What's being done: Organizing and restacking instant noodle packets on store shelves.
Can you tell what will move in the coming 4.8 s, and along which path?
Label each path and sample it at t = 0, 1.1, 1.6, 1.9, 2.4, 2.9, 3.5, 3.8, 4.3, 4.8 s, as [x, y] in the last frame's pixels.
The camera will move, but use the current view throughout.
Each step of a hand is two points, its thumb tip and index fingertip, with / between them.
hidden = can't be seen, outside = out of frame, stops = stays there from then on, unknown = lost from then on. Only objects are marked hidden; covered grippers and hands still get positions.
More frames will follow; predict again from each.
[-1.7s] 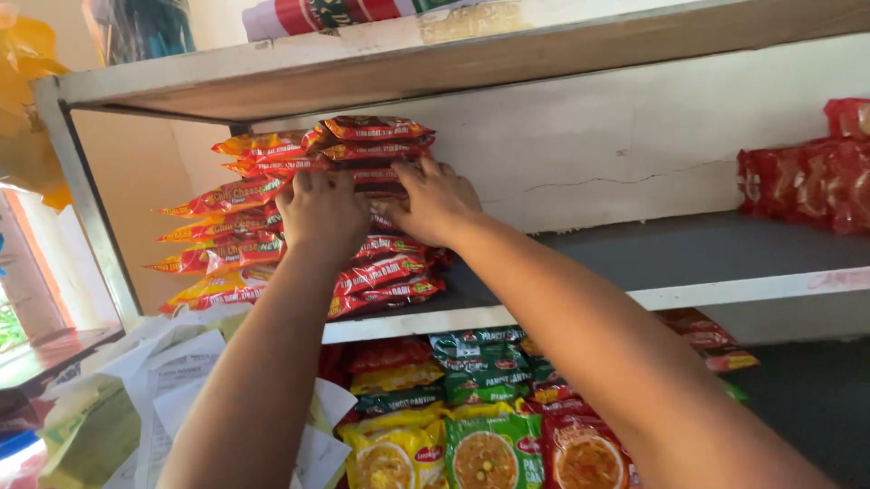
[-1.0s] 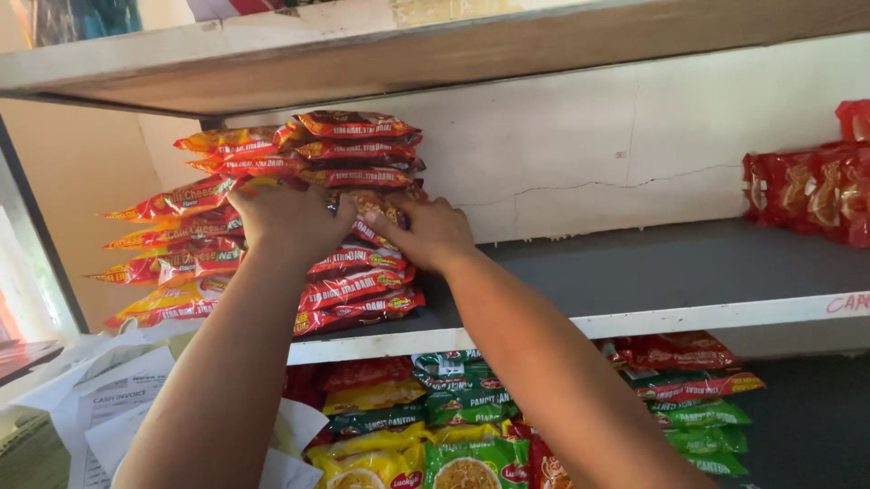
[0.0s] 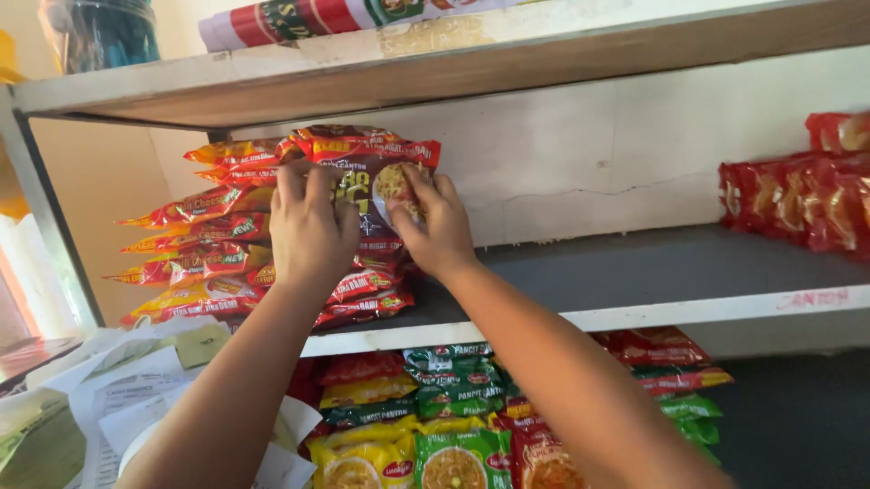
dark red Xtra Big noodle packet: [367, 190] [821, 428] [738, 409] [732, 409] [733, 410] [742, 405] [665, 448] stops
left hand: [343, 203]/[335, 175] outside/[814, 433] [750, 487]/[723, 431] [753, 477]/[729, 422] [735, 469]/[715, 422] [740, 484]/[733, 444] [618, 401]/[611, 374] [453, 299]/[440, 288] [315, 227]/[300, 202] [329, 221]/[298, 212]
right hand: [392, 204]/[404, 167] outside outside/[788, 404] [754, 477]/[766, 406] [752, 467]/[771, 402] [762, 486]/[774, 421] [627, 425]/[616, 361] [483, 342]/[459, 272] [374, 227]/[355, 178] [357, 225]/[359, 190]

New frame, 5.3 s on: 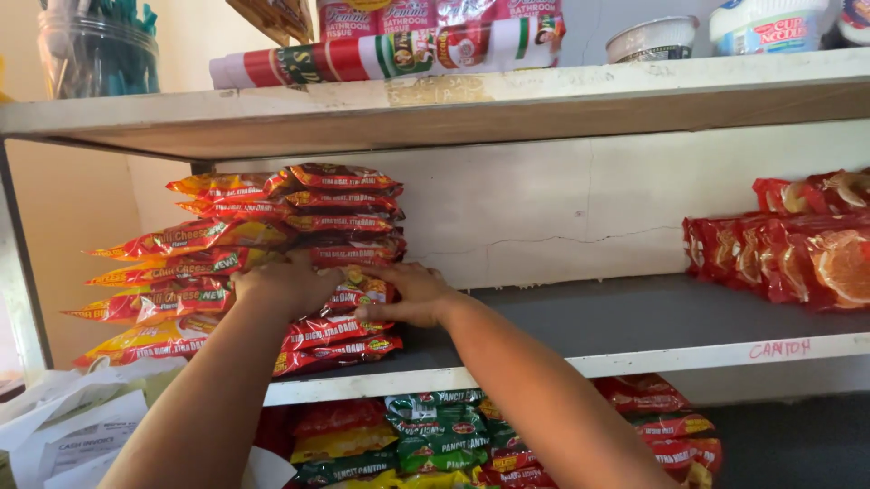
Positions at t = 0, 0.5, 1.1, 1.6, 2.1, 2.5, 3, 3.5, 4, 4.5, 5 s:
red Xtra Big noodle packet: [348, 292] [347, 287] [376, 263] [642, 271] [736, 467] [699, 471] [693, 468] [699, 467] outside stops
left hand: [339, 272]/[297, 251] [347, 267]/[299, 240] [386, 256]/[316, 218] [646, 313]/[608, 233] outside/[690, 444] outside/[699, 452] outside/[700, 447] outside/[702, 459] outside/[672, 482] [586, 398]/[601, 347] [367, 225]/[361, 157]
right hand: [361, 316]/[362, 267] [363, 317]/[365, 268] [408, 319]/[412, 272] [706, 343]/[742, 276] outside/[810, 451] outside/[740, 443] outside/[722, 448] outside/[733, 439] outside/[753, 448] [604, 425]/[608, 361] [410, 233]/[417, 165]

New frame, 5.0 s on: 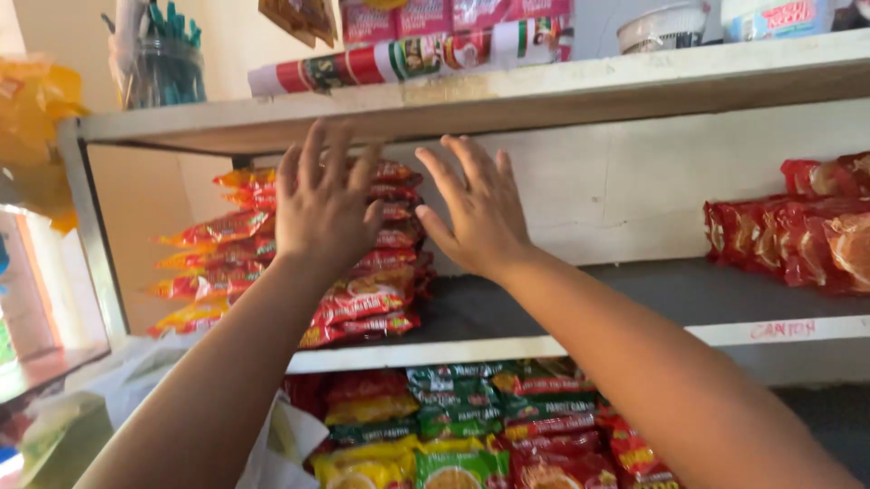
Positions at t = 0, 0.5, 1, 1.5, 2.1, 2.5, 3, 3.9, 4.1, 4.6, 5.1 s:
red Xtra Big noodle packet: [360, 299] [361, 290] [366, 291] [366, 283] [427, 231] [456, 410] [448, 453] [406, 382] [404, 383] hidden hidden
left hand: [382, 209]/[375, 148] [368, 310]/[360, 268] [374, 322]/[362, 263] [354, 316]/[373, 267] [395, 257]/[410, 213] [406, 452]/[441, 423] outside/[386, 439] [366, 348]/[362, 346] [381, 359]/[372, 354] [408, 378]/[404, 357] [401, 416]/[390, 413]
right hand: [419, 215]/[423, 154] [380, 276]/[394, 231] [391, 318]/[381, 265] [396, 305]/[386, 270] [467, 274]/[470, 221] [515, 482]/[502, 416] outside/[479, 460] [421, 397]/[419, 348] [422, 399]/[420, 350] [422, 414]/[414, 356] [414, 457]/[429, 416]

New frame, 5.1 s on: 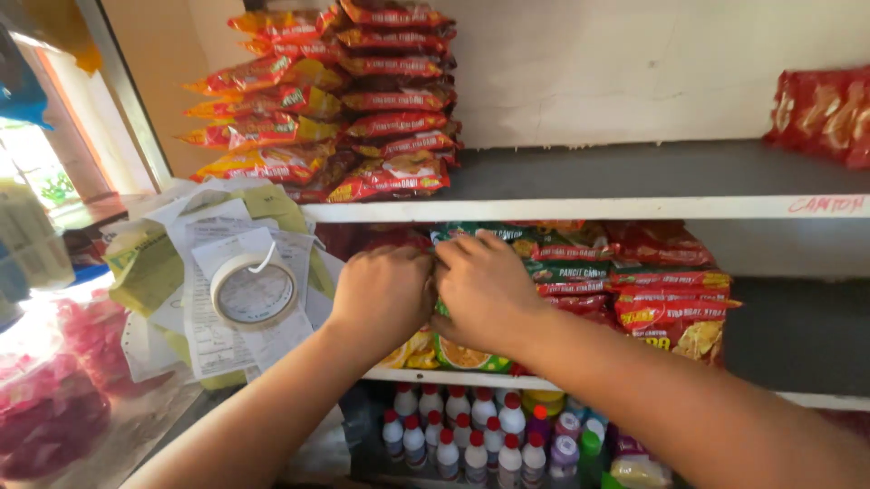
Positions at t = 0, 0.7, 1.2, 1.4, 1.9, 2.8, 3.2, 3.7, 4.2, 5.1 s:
red Xtra Big noodle packet: [391, 178] [391, 178] [396, 156] [401, 160] [401, 141] [439, 145] [492, 196] [481, 297] [439, 253] [429, 253]
left hand: [426, 283]/[417, 280] [402, 173]/[362, 144] [417, 191]/[392, 153] [411, 199]/[393, 149] [399, 171]/[391, 116] [422, 167]/[398, 138] [450, 266]/[426, 218] [454, 350]/[441, 313] [411, 291]/[401, 259] [437, 304]/[422, 259]
right hand: [437, 315]/[451, 285] [419, 168]/[427, 138] [410, 183]/[430, 153] [414, 199]/[421, 141] [428, 175]/[427, 135] [457, 174]/[474, 120] [521, 261]/[531, 200] [507, 344]/[501, 303] [475, 291]/[452, 256] [450, 299]/[437, 260]

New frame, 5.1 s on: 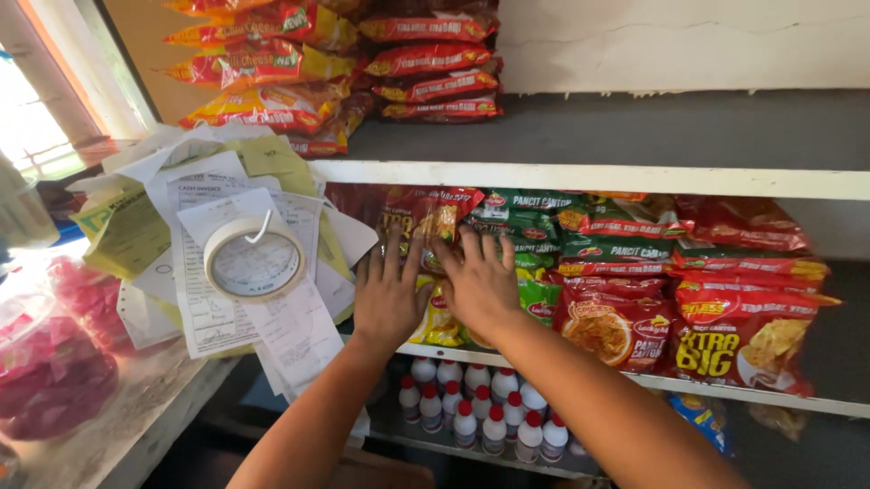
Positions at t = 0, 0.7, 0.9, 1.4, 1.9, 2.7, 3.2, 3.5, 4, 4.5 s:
red Xtra Big noodle packet: [424, 228] [378, 245] stops
yellow-red chili cheese noodle packet: outside outside outside outside outside outside [415, 13] [520, 140] [458, 309] [410, 214]
left hand: [431, 285]/[415, 234] [408, 225]/[407, 199] [359, 126]/[352, 95] outside [203, 25]/outside [190, 10]/outside [383, 83]/outside [492, 266]/[449, 191] [427, 392]/[415, 350] [381, 239]/[372, 210]
right hand: [446, 282]/[433, 237] [429, 247]/[432, 221] [381, 157]/[373, 123] outside outside outside [464, 9]/outside [594, 234]/[658, 114] [495, 396]/[507, 327] [439, 230]/[435, 190]

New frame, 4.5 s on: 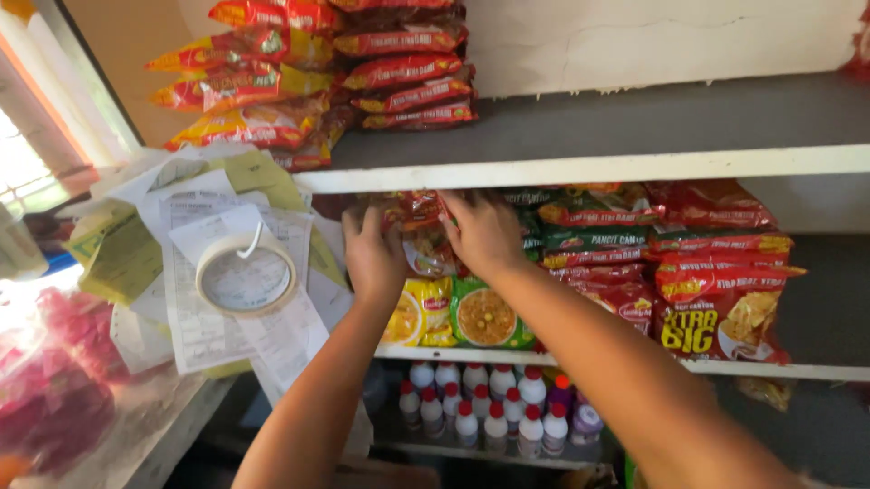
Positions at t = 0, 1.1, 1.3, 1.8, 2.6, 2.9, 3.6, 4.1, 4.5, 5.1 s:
yellow-red chili cheese noodle packet: [242, 52] [242, 52] [242, 52] [242, 52] [243, 36] [258, 24] [318, 14] outside outside outside
left hand: [396, 227]/[387, 203] [415, 237]/[403, 192] [407, 234]/[404, 231] [219, 59]/[178, 8] [242, 39]/[213, 15] [271, 45]/[239, 8] [309, 30]/outside [664, 63]/outside outside outside
right hand: [443, 216]/[439, 183] [433, 253]/[421, 201] [425, 255]/[415, 209] [337, 106]/[336, 33] [265, 55]/outside [272, 49]/outside [350, 55]/[353, 4] [762, 75]/outside outside outside

